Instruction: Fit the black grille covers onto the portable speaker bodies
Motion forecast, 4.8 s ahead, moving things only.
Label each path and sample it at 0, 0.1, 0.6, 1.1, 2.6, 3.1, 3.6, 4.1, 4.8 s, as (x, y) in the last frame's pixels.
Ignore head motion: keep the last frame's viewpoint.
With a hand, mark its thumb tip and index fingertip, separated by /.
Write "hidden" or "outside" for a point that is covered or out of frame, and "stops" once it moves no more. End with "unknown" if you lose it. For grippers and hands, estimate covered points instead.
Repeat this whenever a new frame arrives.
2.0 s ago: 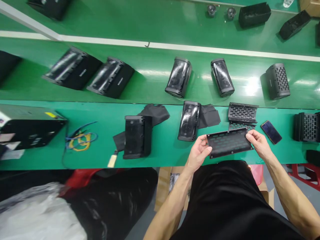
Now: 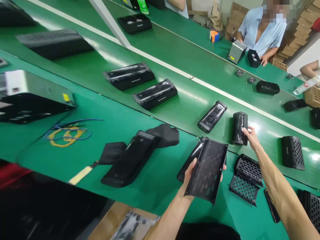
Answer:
black perforated grille cover: (207, 170) (205, 171) (217, 181) (236, 211) outside outside outside outside outside
black portable speaker body: (240, 128) (241, 130) (253, 142) (258, 201) (288, 218) (297, 220) outside outside outside
left hand: (196, 158)/(221, 162) (194, 158)/(221, 161) (205, 169)/(225, 156) (239, 195)/(252, 168) (245, 197)/(248, 151) (239, 194)/(249, 186) outside/(224, 198) outside/(211, 208) (215, 229)/(212, 196)

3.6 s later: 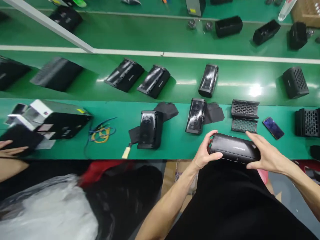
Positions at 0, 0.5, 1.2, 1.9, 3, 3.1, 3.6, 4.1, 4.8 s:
black perforated grille cover: (233, 161) (243, 154) (238, 141) (268, 76) (282, 74) stops
black portable speaker body: (234, 148) (243, 144) (237, 135) (265, 78) (280, 75) stops
black perforated grille cover: (245, 125) (245, 125) (245, 125) (245, 125) (245, 125) (245, 125) (242, 132) (239, 139) (235, 141)
black fabric liner: hidden hidden hidden hidden (235, 132) (241, 130) (241, 134) (238, 141) (234, 143)
left hand: (223, 154)/(218, 131) (216, 160)/(213, 141) (216, 148)/(215, 137) (217, 125)/(217, 129) (224, 131)/(224, 131) (226, 129)/(225, 127) (231, 126)/(230, 126) (228, 134)/(225, 132) (222, 135)/(221, 133)
right hand: (245, 165)/(244, 134) (247, 165)/(249, 148) (242, 157)/(245, 139) (274, 86)/(269, 90) (244, 126)/(244, 130) (250, 126)/(249, 130) (253, 129)/(253, 128) (249, 136)/(249, 133) (247, 137)/(246, 135)

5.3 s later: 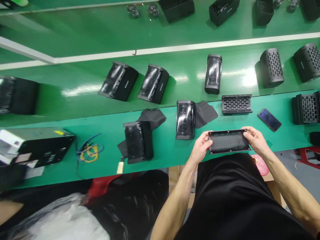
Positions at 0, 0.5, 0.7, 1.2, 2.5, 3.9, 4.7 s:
black perforated grille cover: (229, 141) (228, 140) (228, 140) (228, 138) (226, 137) (223, 134) (155, 116)
black fabric liner: (229, 142) (229, 141) (229, 141) (228, 140) (227, 139) (227, 136) (182, 122)
left hand: (213, 140)/(214, 132) (213, 140)/(214, 132) (212, 139)/(213, 132) (212, 140)/(213, 132) (212, 139)/(212, 131) (206, 121)/(220, 130) (167, 115)/(194, 111)
right hand: (242, 133)/(241, 130) (242, 131)/(241, 129) (242, 130)/(241, 129) (241, 129)/(240, 128) (243, 129)/(241, 134) (236, 121)/(235, 124) (214, 71)/(222, 70)

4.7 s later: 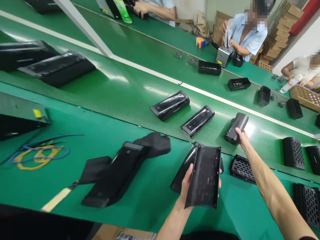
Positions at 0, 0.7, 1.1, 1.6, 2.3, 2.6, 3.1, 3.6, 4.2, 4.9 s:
black perforated grille cover: (205, 177) outside outside outside (234, 239) (234, 226) outside outside outside outside
black portable speaker body: (237, 128) (279, 182) (295, 218) outside (251, 228) (255, 230) outside outside outside outside
black fabric liner: (205, 177) (221, 191) (227, 207) (236, 192) hidden hidden hidden hidden hidden hidden
left hand: (194, 162)/(221, 169) (205, 179)/(232, 170) (209, 194)/(239, 182) (227, 191)/(243, 184) (233, 185)/(247, 175) (236, 183)/(244, 170) (233, 187)/(225, 144) (230, 194)/(241, 175) (220, 232)/(217, 189) outside/(208, 202)
right hand: (236, 128)/(241, 128) (272, 165)/(253, 162) (277, 181)/(254, 174) (270, 205)/(268, 165) (250, 198)/(257, 161) (255, 205)/(260, 163) (270, 224)/(285, 188) outside/(285, 183) outside/(251, 205) outside/(250, 220)

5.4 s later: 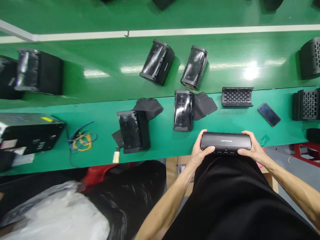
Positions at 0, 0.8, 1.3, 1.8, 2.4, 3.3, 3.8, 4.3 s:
black perforated grille cover: (226, 154) (232, 130) (264, 40) (271, 54) stops
black portable speaker body: (226, 143) (232, 133) (260, 43) (267, 56) stops
black perforated grille cover: (238, 97) (238, 97) (238, 97) (235, 98) (235, 104) (222, 130) (216, 126) (219, 130)
black fabric liner: hidden hidden hidden hidden hidden (213, 125) (219, 136) (219, 131)
right hand: (239, 150)/(242, 133) (248, 136)/(246, 134) (272, 59)/(264, 67) (246, 101)/(248, 99) (242, 111)/(242, 109) (216, 123)/(220, 124) (223, 132)/(224, 126) (230, 122)/(230, 118)

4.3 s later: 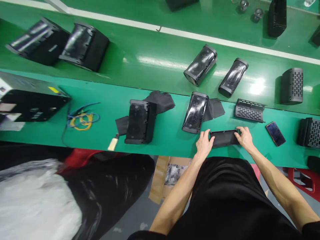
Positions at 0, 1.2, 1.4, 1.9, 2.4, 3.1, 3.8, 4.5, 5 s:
black perforated grille cover: (223, 139) (232, 143) (232, 143) (232, 143) (231, 143) (229, 141) stops
black fabric liner: (223, 140) (232, 144) (232, 144) (232, 144) (231, 144) (229, 141) stops
right hand: (236, 133)/(236, 129) (245, 137)/(244, 135) (245, 139)/(244, 135) (244, 140)/(244, 135) (245, 141)/(244, 135) (243, 143)/(243, 140) (242, 147)/(243, 139) (244, 142)/(245, 140) (245, 139)/(246, 141)

